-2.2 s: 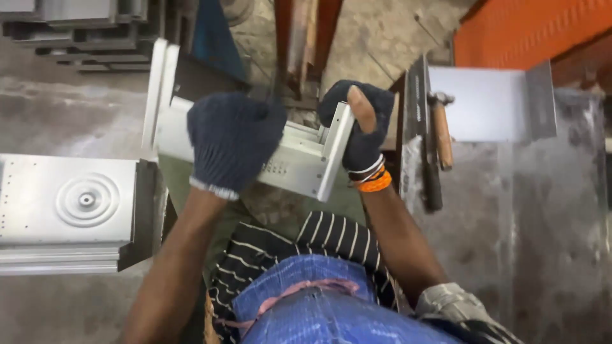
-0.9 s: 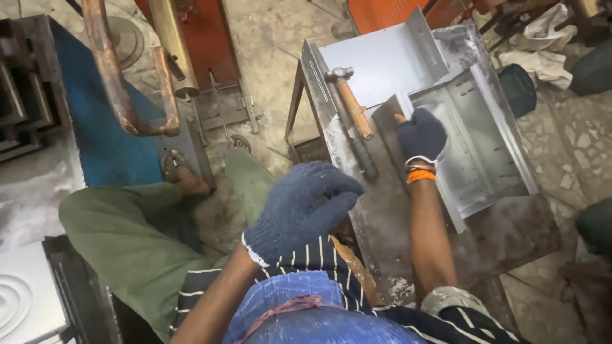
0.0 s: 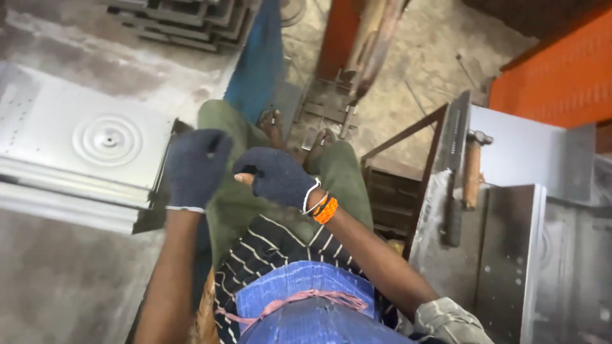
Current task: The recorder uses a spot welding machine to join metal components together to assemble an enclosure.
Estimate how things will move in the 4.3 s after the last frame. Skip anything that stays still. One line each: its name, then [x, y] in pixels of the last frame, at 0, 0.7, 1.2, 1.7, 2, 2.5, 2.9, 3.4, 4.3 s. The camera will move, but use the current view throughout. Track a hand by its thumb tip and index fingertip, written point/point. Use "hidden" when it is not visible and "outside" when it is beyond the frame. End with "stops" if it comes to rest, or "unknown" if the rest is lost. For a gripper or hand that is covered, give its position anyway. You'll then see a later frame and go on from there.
metal base panel with embossed rings and vented flanges: [84, 132] [78, 123] [131, 146] [175, 32] [433, 54] [423, 84] [363, 63] [382, 62] [386, 60]
narrow metal side panel with holes: outside outside outside outside outside outside outside outside [200, 10]
left hand: [227, 142]/[220, 139] [144, 152]/[125, 170] [61, 114]/[77, 132] [193, 117]/[176, 91] [358, 127]/[339, 98] [385, 153]/[380, 141] [350, 129]/[340, 110] [334, 126]/[332, 117] [227, 57]/[221, 45]
right hand: [242, 178]/[241, 166] [187, 176]/[166, 149] [152, 161]/[130, 145] [279, 97]/[306, 54] [441, 160]/[425, 134] [412, 168]/[403, 151] [379, 133]/[389, 115] [346, 149]/[350, 136] [350, 152]/[351, 149]

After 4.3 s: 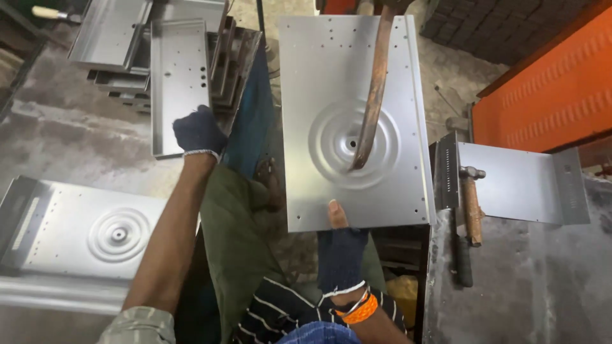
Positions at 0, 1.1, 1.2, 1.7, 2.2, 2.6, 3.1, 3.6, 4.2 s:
metal base panel with embossed rings and vented flanges: [352, 122] [349, 125] [351, 129] [346, 132] [340, 127] [341, 128] stops
narrow metal side panel with holes: [180, 86] [217, 198] [222, 200] [213, 180] [123, 167] [194, 195] [270, 177] [264, 154] [273, 155]
left hand: [209, 123]/[202, 112] [187, 264]/[187, 247] [183, 257]/[181, 250] [182, 227]/[164, 234] [151, 227]/[143, 197] [210, 204]/[228, 189] [265, 178]/[286, 189] [268, 162]/[289, 156] [294, 192]/[298, 178]
right hand: [332, 206]/[333, 202] [336, 209]/[332, 204] [337, 209]/[336, 202] [341, 210]/[344, 198] [341, 212]/[346, 198] [341, 211]/[346, 195] [357, 222]/[361, 206] [353, 217]/[359, 201] [347, 208]/[352, 192]

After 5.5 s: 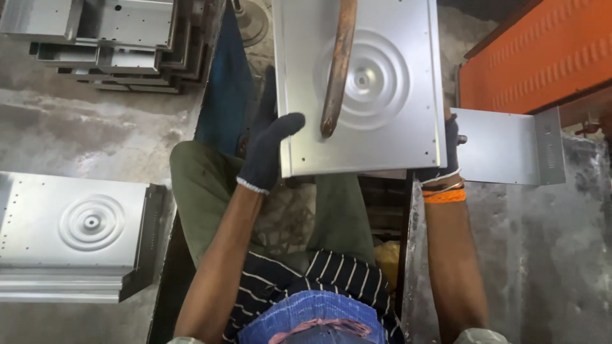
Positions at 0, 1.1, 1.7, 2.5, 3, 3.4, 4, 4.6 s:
metal base panel with embossed rings and vented flanges: [359, 65] [371, 62] [323, 85] [383, 110] [426, 98] [419, 91] [424, 91] [425, 92]
narrow metal side panel with holes: [281, 76] [294, 77] [268, 131] [352, 180] [398, 176] stops
left hand: [297, 119]/[280, 71] [308, 124]/[301, 94] [335, 178]/[333, 167] [248, 105]/[255, 82] [308, 113]/[298, 75] [304, 109]/[291, 75] [305, 108]/[293, 75] [307, 107]/[296, 80]
right hand: [452, 103]/[434, 92] [466, 80]/[443, 76] [399, 150]/[391, 136] [470, 161]/[461, 146] [519, 138]/[507, 127] [515, 129]/[500, 109] [518, 128]/[503, 112] [520, 137]/[509, 118]

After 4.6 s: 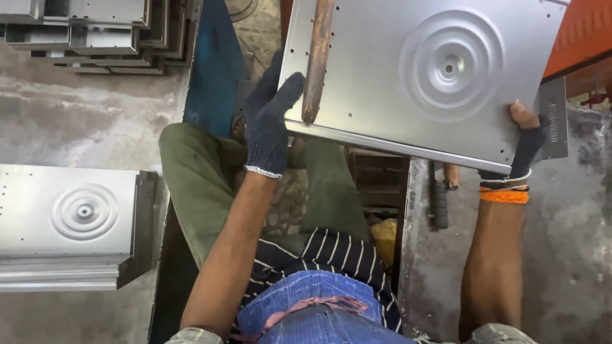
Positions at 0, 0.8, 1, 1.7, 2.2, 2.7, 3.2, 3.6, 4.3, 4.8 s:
metal base panel with embossed rings and vented flanges: [421, 62] [422, 56] [424, 59] [432, 59] [437, 57] [413, 46] [351, 47] [326, 44] [270, 40] [243, 26]
narrow metal side panel with holes: [396, 148] [401, 140] [404, 144] [417, 141] [427, 143] [397, 136] [343, 136] [320, 135] [259, 131] [234, 114]
left hand: [297, 82]/[284, 54] [293, 80]/[282, 53] [294, 80]/[283, 54] [349, 142]/[297, 66] [355, 146]/[302, 70] [321, 136]/[274, 67] [282, 132]/[233, 72] [254, 132]/[212, 80] [184, 116]/[149, 63] [86, 86]/[97, 59]
right hand: [518, 108]/[507, 88] [522, 99]/[509, 83] [524, 97]/[509, 74] [535, 91]/[525, 64] [548, 85]/[534, 70] [521, 74]/[505, 64] [465, 69]/[458, 69] [444, 69]/[430, 63] [377, 77]/[366, 58] [357, 61]/[349, 43]

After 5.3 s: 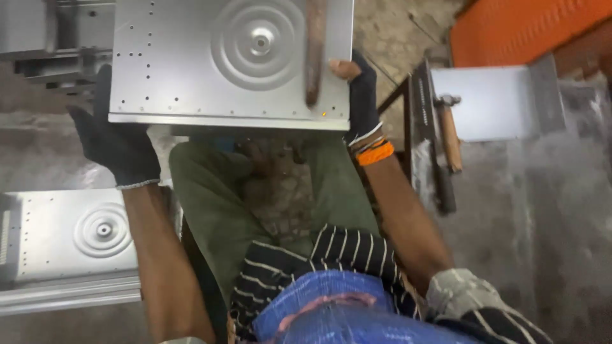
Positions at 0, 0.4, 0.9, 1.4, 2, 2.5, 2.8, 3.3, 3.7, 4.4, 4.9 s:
metal base panel with embossed rings and vented flanges: [232, 46] [336, 74] [320, 93] [343, 127] [343, 130] [343, 128] [345, 129] [348, 128] [349, 129] [350, 129] [350, 135]
narrow metal side panel with holes: [229, 126] [322, 144] [263, 117] [277, 133] [276, 131] [279, 130] [282, 132] [282, 132] [284, 132] [284, 132] [285, 140]
left hand: [81, 114]/[105, 79] [224, 107]/[236, 98] [257, 84]/[252, 82] [264, 60]/[277, 71] [262, 64]/[274, 80] [263, 64]/[276, 85] [267, 68]/[279, 86] [266, 67]/[280, 87] [269, 70]/[283, 83] [270, 67]/[283, 79] [269, 73]/[282, 85]
right hand: [348, 70]/[343, 61] [424, 106]/[411, 100] [358, 91]/[376, 63] [312, 85]/[333, 102] [311, 90]/[340, 109] [312, 90]/[342, 106] [313, 90]/[341, 107] [313, 89]/[340, 104] [315, 89]/[344, 104] [316, 88]/[347, 104] [316, 95]/[347, 110]

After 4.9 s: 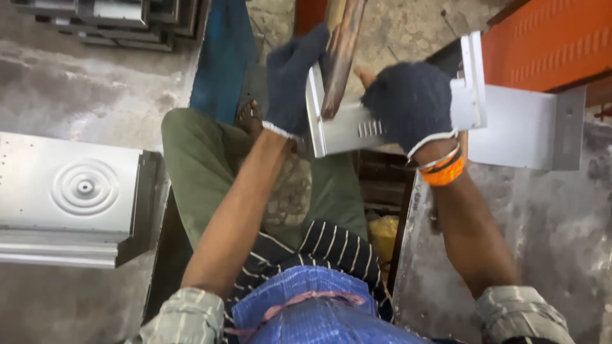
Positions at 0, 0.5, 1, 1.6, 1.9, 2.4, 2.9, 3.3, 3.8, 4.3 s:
metal base panel with embossed rings and vented flanges: [384, 120] [380, 97] [376, 108] [380, 109] [377, 112] [370, 133] [363, 151] [363, 159] [308, 197] [264, 132]
narrow metal side panel with holes: [316, 113] [311, 83] [310, 93] [307, 99] [307, 103] [297, 124] [287, 138] [286, 144] [312, 130] [346, 152]
left hand: [317, 36]/[326, 53] [318, 4]/[322, 34] [316, 11]/[320, 40] [315, 24]/[317, 48] [312, 30]/[315, 55] [298, 48]/[303, 64] [291, 65]/[300, 67] [276, 72]/[292, 80] [178, 115]/[203, 123] [303, 81]/[271, 109]
right hand: [359, 72]/[385, 95] [361, 49]/[382, 68] [356, 56]/[381, 76] [353, 62]/[378, 84] [350, 69]/[376, 94] [342, 93]/[368, 114] [333, 108]/[365, 135] [335, 111]/[354, 140] [478, 131]/[436, 135] [395, 98]/[378, 74]

